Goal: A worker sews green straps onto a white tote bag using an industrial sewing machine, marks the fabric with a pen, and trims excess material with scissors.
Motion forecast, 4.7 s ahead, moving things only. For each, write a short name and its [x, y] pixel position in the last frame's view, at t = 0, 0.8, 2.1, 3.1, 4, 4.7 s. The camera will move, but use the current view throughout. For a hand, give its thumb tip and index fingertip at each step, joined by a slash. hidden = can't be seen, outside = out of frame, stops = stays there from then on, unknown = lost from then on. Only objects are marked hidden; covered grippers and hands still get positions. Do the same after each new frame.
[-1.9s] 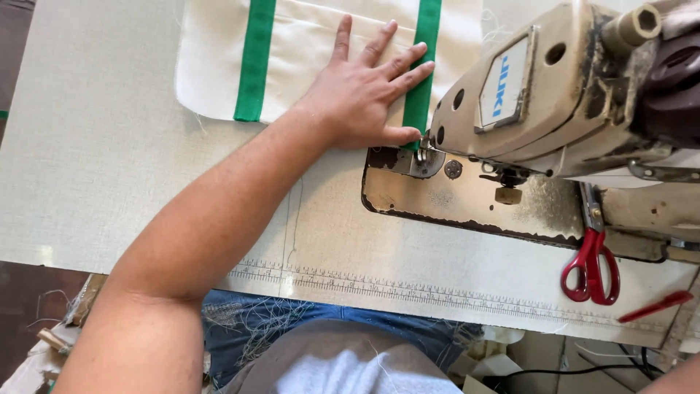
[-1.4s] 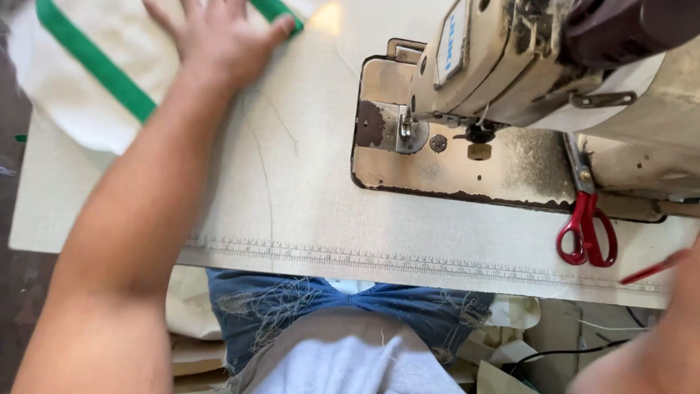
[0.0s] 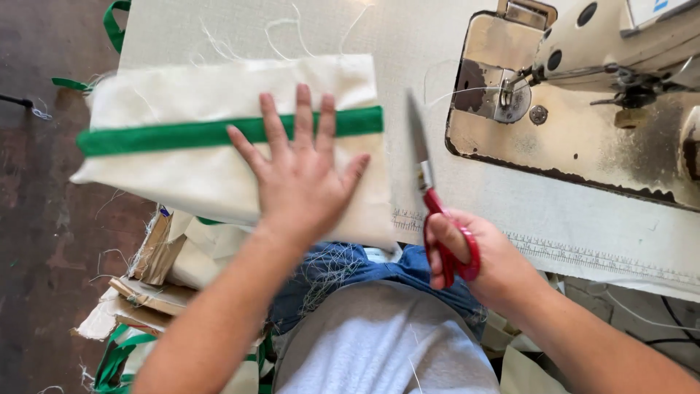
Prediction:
white tote bag panel with green straps: [235, 148] [243, 145] [244, 126] [243, 123] [203, 127] [327, 58]
red-handled scissors: [433, 202] [502, 327] [433, 197] [430, 172] [650, 177] [661, 150]
left hand: [365, 149]/[325, 85] [393, 176]/[373, 94] [400, 194]/[379, 101] [399, 196]/[366, 98] [271, 74]/[206, 17] [356, 19]/outside
right hand: [433, 216]/[431, 245] [511, 359]/[482, 348] [433, 228]/[442, 252] [441, 190]/[452, 233] [613, 195]/[641, 214] [575, 149]/[600, 118]

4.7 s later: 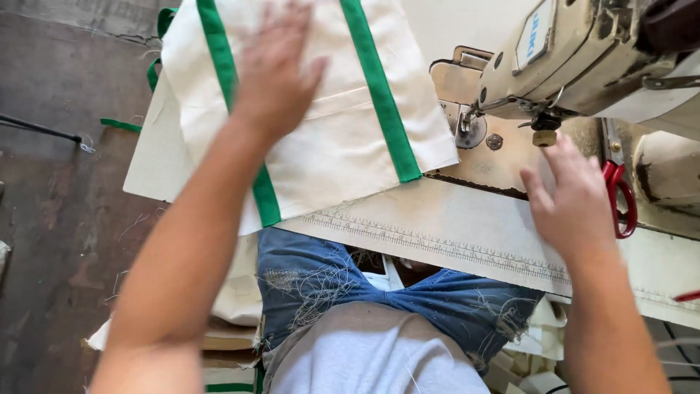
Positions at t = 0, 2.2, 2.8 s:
white tote bag panel with green straps: [312, 93] [317, 130] [312, 153]
left hand: [333, 64]/[307, 14] [317, 22]/[325, 21] [370, 24]/[367, 32]
right hand: [526, 167]/[550, 142] [391, 210]/[385, 189] [374, 261]/[373, 235]

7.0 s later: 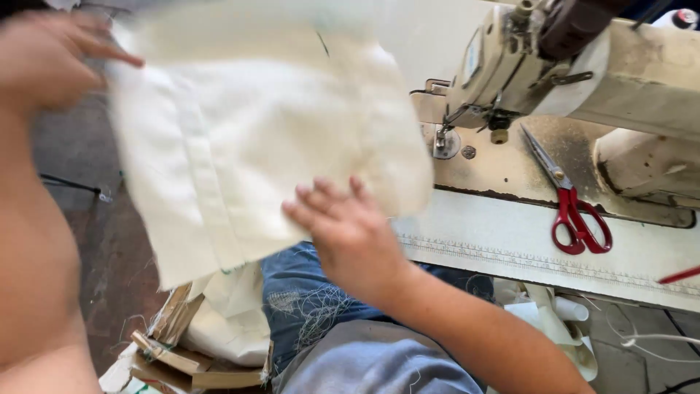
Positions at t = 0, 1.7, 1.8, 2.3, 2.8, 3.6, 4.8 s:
white tote bag panel with green straps: [268, 148] [294, 173] [294, 173] [288, 168] [292, 164] [301, 194] [311, 214]
red-handled scissors: [567, 195] [613, 229] [603, 220] [462, 330] [422, 274] [549, 189] [549, 189]
right hand: [315, 233]/[288, 209] [582, 253]/[610, 259] [581, 245]/[606, 253] [477, 362]/[470, 386] [432, 290]/[418, 315] [457, 222]/[470, 198] outside

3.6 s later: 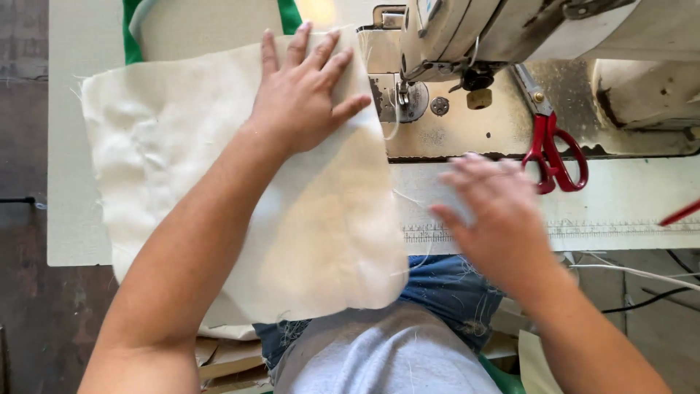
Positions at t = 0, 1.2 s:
white tote bag panel with green straps: [252, 181] [273, 193]
left hand: [374, 98]/[357, 43] [262, 235]/[286, 233]
right hand: [433, 209]/[446, 174] outside

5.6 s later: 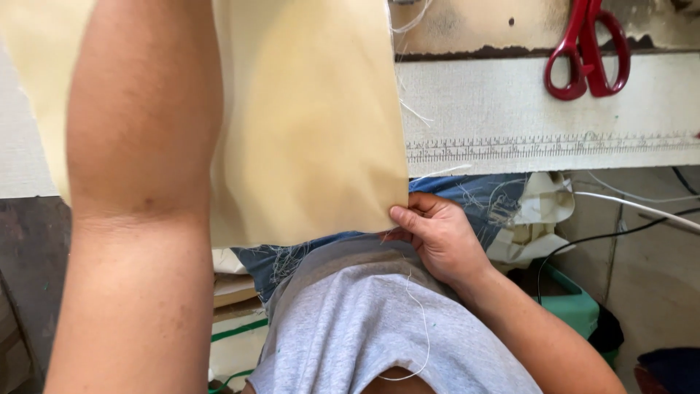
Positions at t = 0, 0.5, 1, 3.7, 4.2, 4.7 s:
pale yellow fabric sheet: [262, 109] [211, 68] [274, 70] [213, 70] [225, 28] [264, 83]
right hand: [393, 210]/[388, 205] [389, 199]/[382, 201] [375, 143]/[375, 110] [415, 184]/[399, 178] [416, 134]/[408, 128] [426, 140]/[413, 131]

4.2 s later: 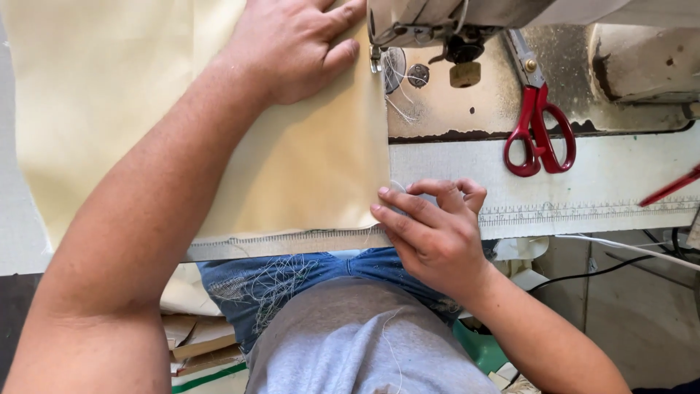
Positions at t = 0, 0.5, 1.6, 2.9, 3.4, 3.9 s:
pale yellow fabric sheet: [202, 104] [240, 152] stops
right hand: [381, 213]/[374, 208] [393, 213]/[380, 206] [360, 230]/[362, 226] [242, 349]/[237, 330] [237, 354]/[276, 328] outside/[245, 341]

